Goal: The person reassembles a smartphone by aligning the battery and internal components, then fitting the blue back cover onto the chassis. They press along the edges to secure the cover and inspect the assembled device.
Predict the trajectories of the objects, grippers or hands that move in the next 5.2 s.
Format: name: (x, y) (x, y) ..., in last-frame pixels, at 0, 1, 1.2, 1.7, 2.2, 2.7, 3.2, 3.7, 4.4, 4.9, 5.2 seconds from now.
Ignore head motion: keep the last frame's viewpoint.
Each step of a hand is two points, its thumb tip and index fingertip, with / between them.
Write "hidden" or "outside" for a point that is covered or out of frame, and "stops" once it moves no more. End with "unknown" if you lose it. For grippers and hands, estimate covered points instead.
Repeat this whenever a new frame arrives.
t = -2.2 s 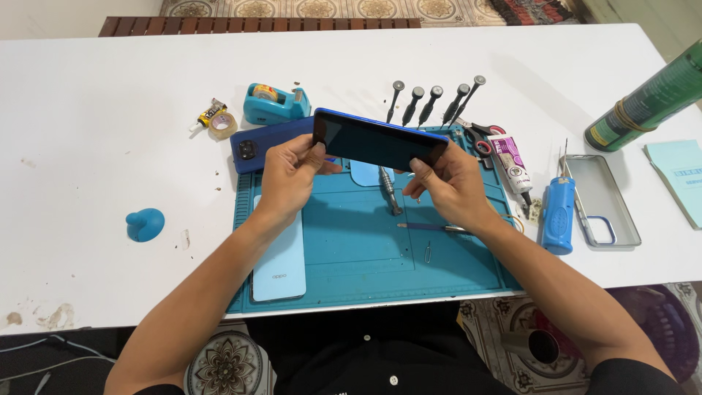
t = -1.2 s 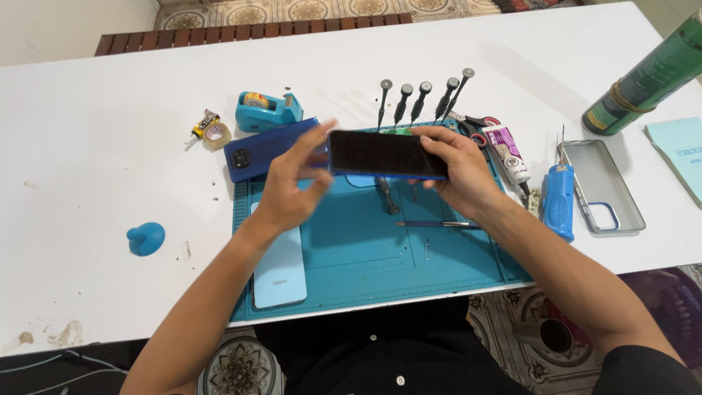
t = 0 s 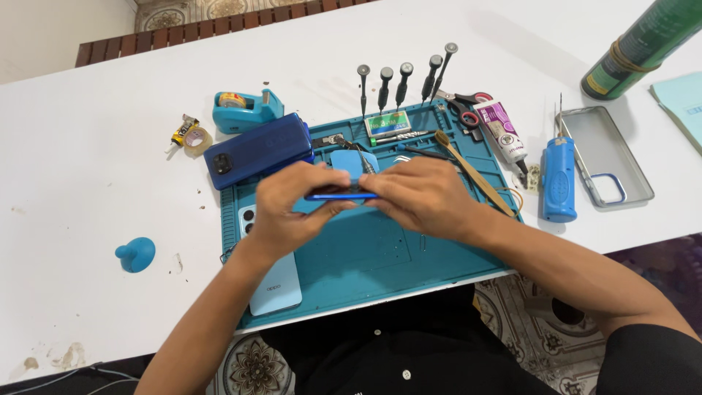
bright blue smartphone: (349, 193) (348, 190) (343, 188) (362, 174) (354, 164) (344, 166) (330, 190) (330, 217) (336, 238) (356, 195) (350, 178)
left hand: (352, 204)/(344, 180) (351, 190)/(346, 189) (355, 190)/(349, 188) (355, 177)/(346, 168) (317, 142)/(336, 150) (327, 154)/(305, 142) (257, 119)/(287, 164) (249, 187)/(275, 195) (331, 252)/(299, 234) (367, 208)/(333, 172) (350, 174)/(346, 187)
right hand: (371, 207)/(365, 183) (360, 203)/(354, 180) (362, 199)/(357, 183) (367, 186)/(367, 174) (377, 160)/(364, 168) (378, 187)/(373, 168) (371, 205)/(384, 218) (368, 247)/(389, 239) (357, 257)/(347, 217) (372, 237)/(360, 185) (368, 179)/(358, 168)

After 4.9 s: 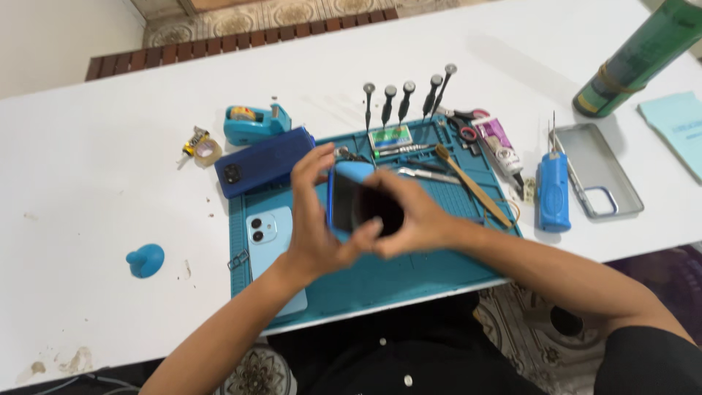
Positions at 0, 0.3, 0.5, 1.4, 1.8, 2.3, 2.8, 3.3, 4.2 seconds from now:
bright blue smartphone: (360, 205) (353, 189) (353, 186) (352, 199) (351, 199) (352, 199) (345, 195) (342, 193) (354, 197)
left hand: (371, 218)/(338, 182) (353, 185)/(349, 198) (353, 182)/(352, 193) (346, 183)/(331, 176) (349, 179)/(334, 177) (352, 188)/(332, 181) (355, 198)/(326, 158) (356, 193)/(328, 159) (338, 168)/(329, 166)
right hand: (374, 247)/(363, 196) (370, 191)/(360, 179) (369, 186)/(378, 197) (366, 211)/(361, 195) (369, 208)/(365, 192) (369, 209)/(363, 191) (371, 236)/(358, 196) (370, 237)/(358, 204) (381, 222)/(355, 185)

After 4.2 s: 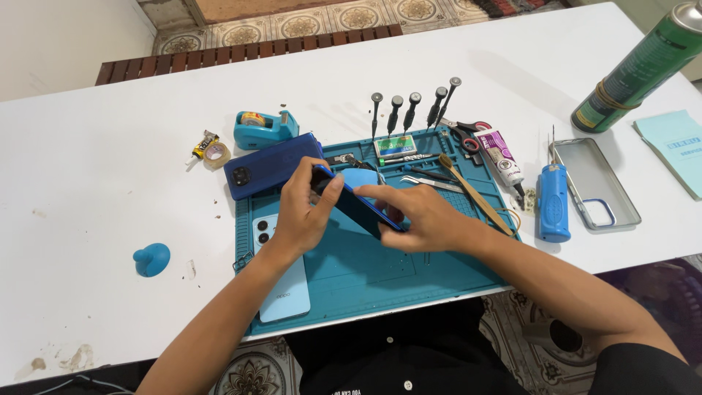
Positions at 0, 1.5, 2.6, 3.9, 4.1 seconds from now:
bright blue smartphone: (358, 203) (347, 219) (354, 219) (357, 209) (355, 199)
left hand: (343, 175)/(334, 172) (344, 227)/(341, 203) (343, 201)/(345, 191) (334, 177)/(346, 186) (321, 174)/(327, 147)
right hand: (383, 229)/(358, 191) (367, 231)/(351, 203) (366, 222)/(349, 196) (375, 205)/(368, 203) (383, 191)/(375, 187)

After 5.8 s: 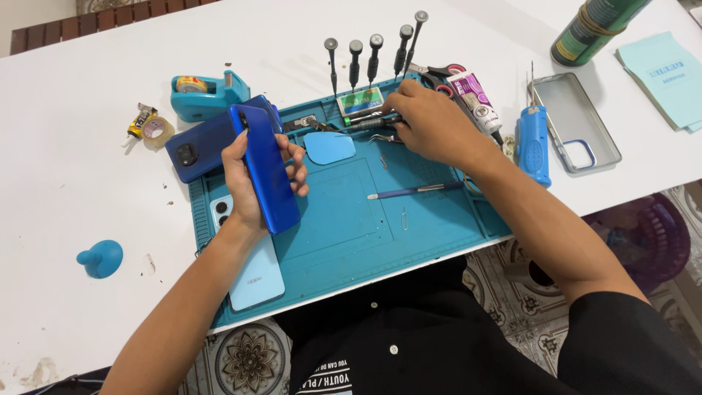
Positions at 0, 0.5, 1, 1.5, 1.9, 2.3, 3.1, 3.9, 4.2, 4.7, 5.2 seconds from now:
gray metal precision screwdriver: (371, 123) (387, 151) (387, 151) (385, 159) (381, 124) stops
wooden toothbrush: (452, 150) (452, 150) (455, 149) (401, 130) (407, 117) (395, 170) (387, 150) (409, 206) (385, 167) (375, 170) (367, 171)
thin blue-handled craft knife: (415, 191) (415, 191) (415, 191) (415, 191) (415, 191) (418, 188) hidden (399, 124) stops
left hand: (239, 133)/(285, 147) (233, 135)/(276, 154) (236, 134)/(279, 154) (239, 134)/(283, 152) (242, 133)/(284, 152) (236, 131)/(282, 150) (237, 131)/(289, 152) (239, 131)/(292, 151) (240, 131)/(293, 151) (240, 128)/(293, 149) (214, 124)/(277, 140)
right hand: (396, 126)/(384, 108) (436, 151)/(450, 139) (438, 144)/(437, 111) (390, 153)/(390, 137) (385, 139)/(394, 125) (401, 199)/(396, 188) (386, 156)/(381, 152) (416, 213)/(405, 212) (389, 174)/(373, 169) (378, 178)/(367, 174) (368, 178)/(351, 171)

